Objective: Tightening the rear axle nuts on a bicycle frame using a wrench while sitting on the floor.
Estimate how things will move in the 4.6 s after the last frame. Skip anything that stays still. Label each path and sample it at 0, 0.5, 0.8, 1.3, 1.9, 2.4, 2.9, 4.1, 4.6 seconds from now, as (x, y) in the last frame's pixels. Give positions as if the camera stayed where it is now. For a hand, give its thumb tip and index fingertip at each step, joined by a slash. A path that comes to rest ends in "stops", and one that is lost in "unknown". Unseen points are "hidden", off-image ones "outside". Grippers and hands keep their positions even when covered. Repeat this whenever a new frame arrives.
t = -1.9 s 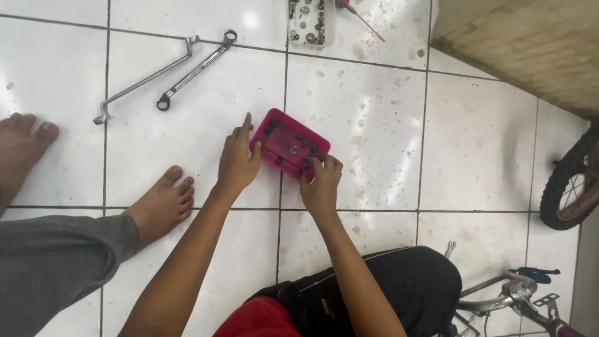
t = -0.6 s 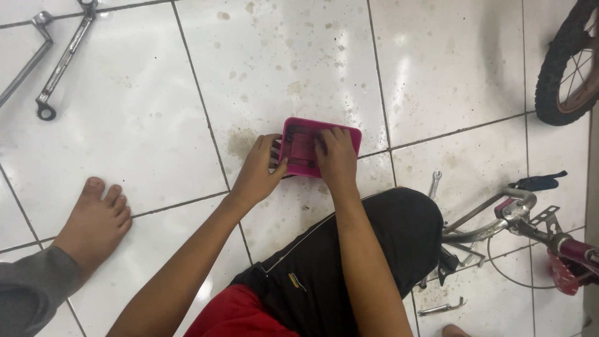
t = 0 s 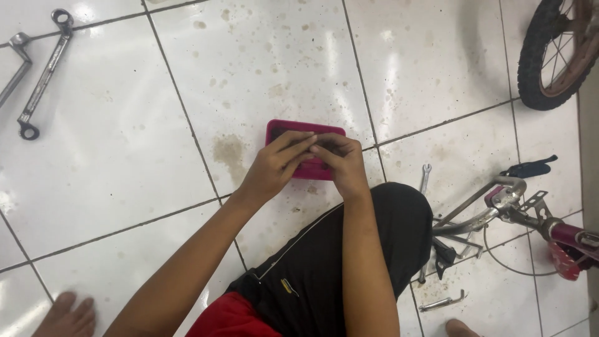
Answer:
steel axle nut: hidden (276, 147) (279, 150) (277, 148) (275, 140) (273, 133) (281, 138) outside outside
metal axle washer: (173, 127) (173, 127) (307, 147) (325, 146) (351, 145) (349, 140) (346, 137) outside hidden
left hand: (309, 154)/(319, 139) (282, 152)/(280, 141) (289, 157)/(282, 146) (284, 153)/(285, 142) (286, 147)/(287, 137) (269, 127)/(275, 118) (290, 144)/(291, 131) outside outside
right hand: (313, 151)/(312, 143) (326, 144)/(332, 129) (312, 153)/(312, 139) (306, 149)/(306, 135) (356, 130)/(365, 121) (349, 132)/(357, 121) (348, 135)/(353, 126) outside outside

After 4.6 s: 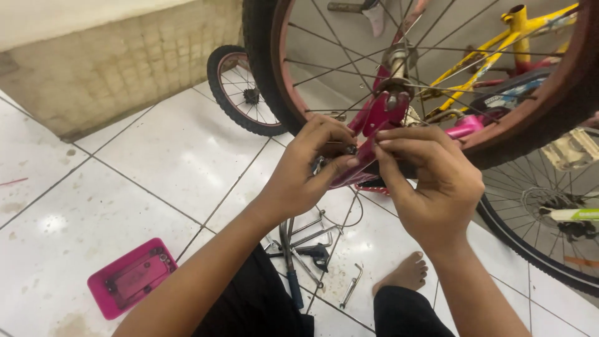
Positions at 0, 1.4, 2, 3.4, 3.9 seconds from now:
steel axle nut: (351, 149) (361, 141) (362, 139) hidden (384, 108)
metal axle washer: (376, 138) (381, 105) (383, 104) (403, 120) hidden
left hand: (355, 162)/(352, 149) (369, 147)/(368, 134) (371, 145)/(368, 135) (390, 127)/(390, 104) (370, 104)/(371, 96)
right hand: (379, 154)/(385, 148) (373, 108)/(386, 115) (381, 105)/(384, 111) (393, 123)/(408, 115) (377, 115)/(387, 112)

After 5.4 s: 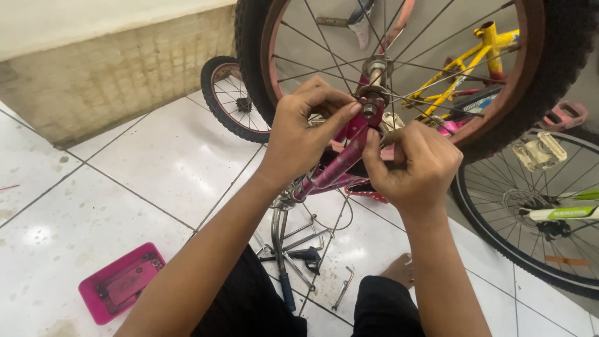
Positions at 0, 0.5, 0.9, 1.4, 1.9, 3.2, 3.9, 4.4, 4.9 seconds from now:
steel axle nut: (369, 110) (369, 110) (369, 107) (371, 105) hidden (381, 109) stops
left hand: (358, 107)/(356, 102) (358, 107)/(356, 101) (360, 106)/(357, 100) (357, 107)/(358, 100) (382, 123)/(380, 102) (377, 110)/(389, 105) (381, 113)/(389, 105) (380, 118)/(386, 111) (383, 110)/(389, 103)
right hand: (369, 130)/(388, 150) (373, 145)/(398, 92) (367, 146)/(372, 102) (382, 151)/(375, 152) (396, 135)/(401, 134) (373, 130)/(385, 115) (353, 130)/(386, 111) stops

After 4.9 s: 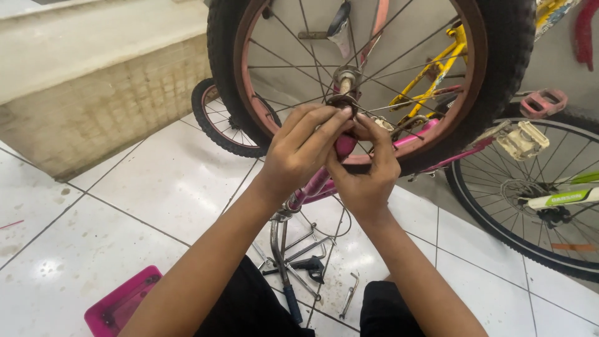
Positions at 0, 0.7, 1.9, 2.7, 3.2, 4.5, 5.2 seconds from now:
silver combination wrench: hidden hidden hidden hidden (309, 272) (348, 263) (347, 275)
left hand: (350, 116)/(353, 110) (346, 114)/(348, 110) (355, 142)/(354, 117) (365, 223)/(381, 228) (311, 260)/(319, 244) (341, 275)/(343, 282) (299, 260)/(297, 260)
right hand: (325, 139)/(357, 116) (352, 163)/(395, 116) (343, 173)/(347, 151) (400, 238)/(390, 233) (346, 269)/(342, 258) (351, 263)/(358, 259) (350, 261)/(347, 254)

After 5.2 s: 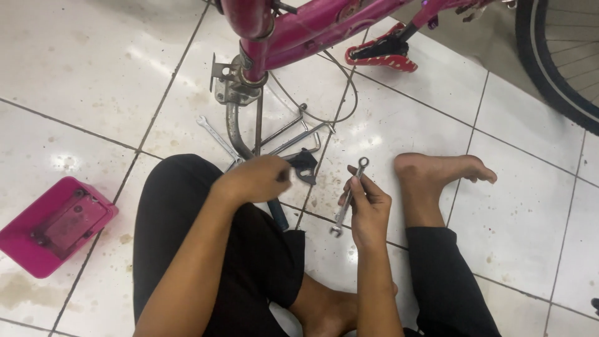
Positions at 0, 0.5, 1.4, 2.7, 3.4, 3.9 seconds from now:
silver combination wrench: (349, 197) (326, 198) (338, 181) (339, 166) (337, 185) (350, 185)
silver open-ended wrench: (219, 139) (214, 131) (197, 114) (326, 171) (326, 163) (326, 181)
left hand: (283, 184)/(283, 182) (228, 154)/(236, 140) (203, 129)/(199, 128) (319, 175)/(321, 181) (314, 171)/(317, 171) (309, 188)/(311, 185)
right hand: (354, 179)/(350, 169) (325, 183)/(324, 172) (352, 171)/(354, 169) (344, 194)/(351, 191) (342, 192)/(339, 187) (350, 192)/(347, 189)

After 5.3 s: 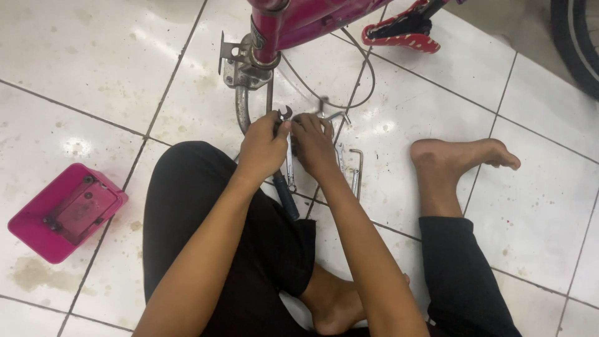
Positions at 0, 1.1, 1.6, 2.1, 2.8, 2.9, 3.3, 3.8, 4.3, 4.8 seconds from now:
silver combination wrench: (288, 150) (295, 145) (308, 149) (320, 161) (365, 259) (373, 285) outside outside (395, 206) hidden
dark offset ring wrench: (318, 111) (366, 181) (352, 189) (351, 226) (351, 226) (351, 226) (351, 226) (351, 226) (351, 226) hidden
left hand: (282, 118)/(284, 125) (294, 115)/(296, 124) (308, 123)/(307, 128) (322, 146)/(322, 153) (333, 293)/(317, 256) (330, 321)/(304, 286) outside outside (329, 276)/(281, 225) unknown
right hand: (294, 140)/(288, 129) (368, 175)/(355, 165) (351, 181)/(342, 177) (320, 198)/(326, 177) (412, 298)/(383, 275) (420, 334)/(392, 309) outside outside (472, 273)/(487, 253) unknown

